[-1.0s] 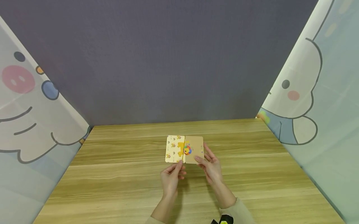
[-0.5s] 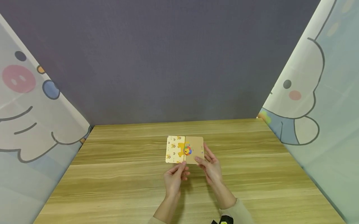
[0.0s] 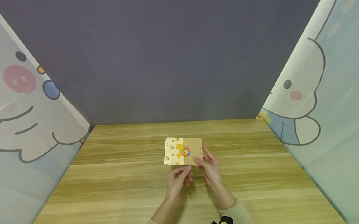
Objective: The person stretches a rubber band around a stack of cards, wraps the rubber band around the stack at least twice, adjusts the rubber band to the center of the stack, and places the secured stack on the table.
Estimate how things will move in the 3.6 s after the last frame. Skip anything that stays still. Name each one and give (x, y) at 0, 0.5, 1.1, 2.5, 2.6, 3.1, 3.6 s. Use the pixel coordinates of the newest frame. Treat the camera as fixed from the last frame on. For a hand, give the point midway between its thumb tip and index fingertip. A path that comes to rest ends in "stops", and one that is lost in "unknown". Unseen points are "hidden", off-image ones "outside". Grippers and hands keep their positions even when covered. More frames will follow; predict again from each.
left hand: (190, 171) (181, 170) (169, 163) (173, 151) (173, 151) stops

